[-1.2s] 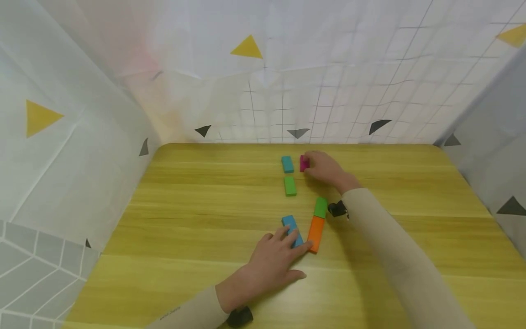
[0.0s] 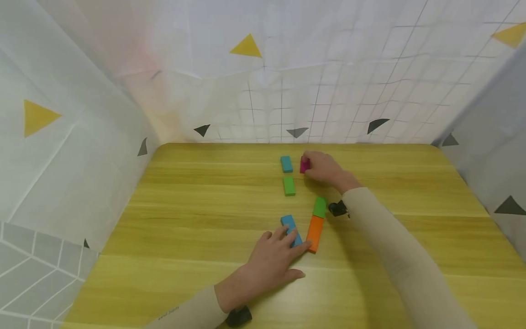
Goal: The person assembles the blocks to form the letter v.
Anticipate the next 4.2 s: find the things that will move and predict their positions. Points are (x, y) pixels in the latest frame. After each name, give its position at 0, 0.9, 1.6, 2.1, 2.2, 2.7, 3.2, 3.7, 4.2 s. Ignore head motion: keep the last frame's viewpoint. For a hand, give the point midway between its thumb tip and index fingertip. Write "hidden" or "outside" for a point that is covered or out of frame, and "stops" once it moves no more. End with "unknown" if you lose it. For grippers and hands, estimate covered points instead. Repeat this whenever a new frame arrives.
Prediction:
magenta block: (303, 165) (306, 168) (308, 171) (312, 172) (314, 173) (319, 175) (321, 177) stops
right hand: (311, 168) (313, 170) (315, 174) (318, 175) (320, 176) (326, 178) (328, 181) stops

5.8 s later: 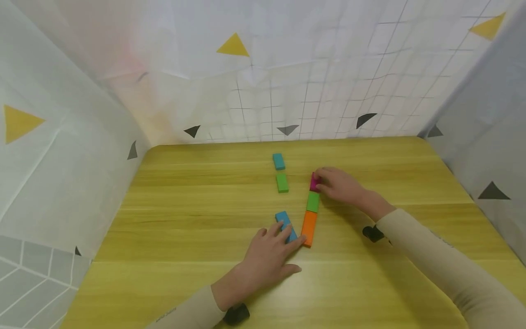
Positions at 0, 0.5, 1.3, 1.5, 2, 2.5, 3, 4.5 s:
left hand: (309, 254) (310, 254) (310, 253) (310, 253) (310, 253) (310, 249) (309, 238) (285, 188)

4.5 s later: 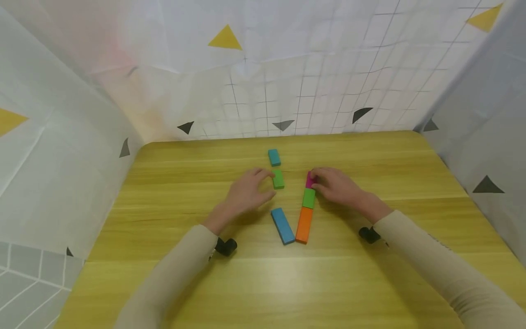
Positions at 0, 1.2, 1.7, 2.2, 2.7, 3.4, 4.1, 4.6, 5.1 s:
green block: (278, 179) (279, 181) (279, 181) (277, 180) (275, 182) (274, 182) (274, 185) (273, 187) (273, 190)
left hand: (280, 185) (286, 182) (286, 183) (285, 183) (283, 185) (281, 184) (281, 188) (279, 191) (279, 196)

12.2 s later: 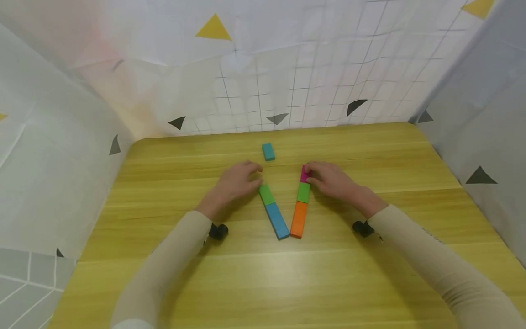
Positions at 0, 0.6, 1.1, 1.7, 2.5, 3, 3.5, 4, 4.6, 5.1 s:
left hand: (267, 175) (267, 168) (270, 164) (270, 159) (272, 155) (277, 154) (277, 155) (276, 156) (273, 158) (269, 159)

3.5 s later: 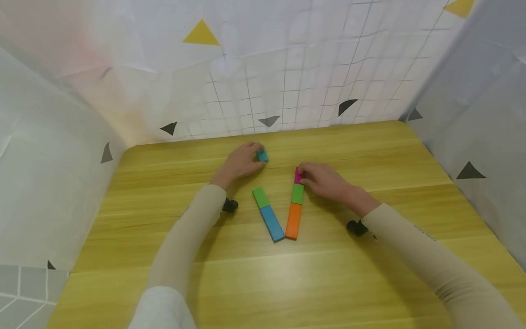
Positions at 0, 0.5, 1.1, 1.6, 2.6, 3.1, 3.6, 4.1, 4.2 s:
small teal block: (262, 155) (261, 155) (259, 159) (255, 159) (251, 162) (251, 165) (250, 167) stops
left hand: (270, 157) (269, 158) (266, 160) (262, 161) (257, 164) (258, 168) (256, 171) stops

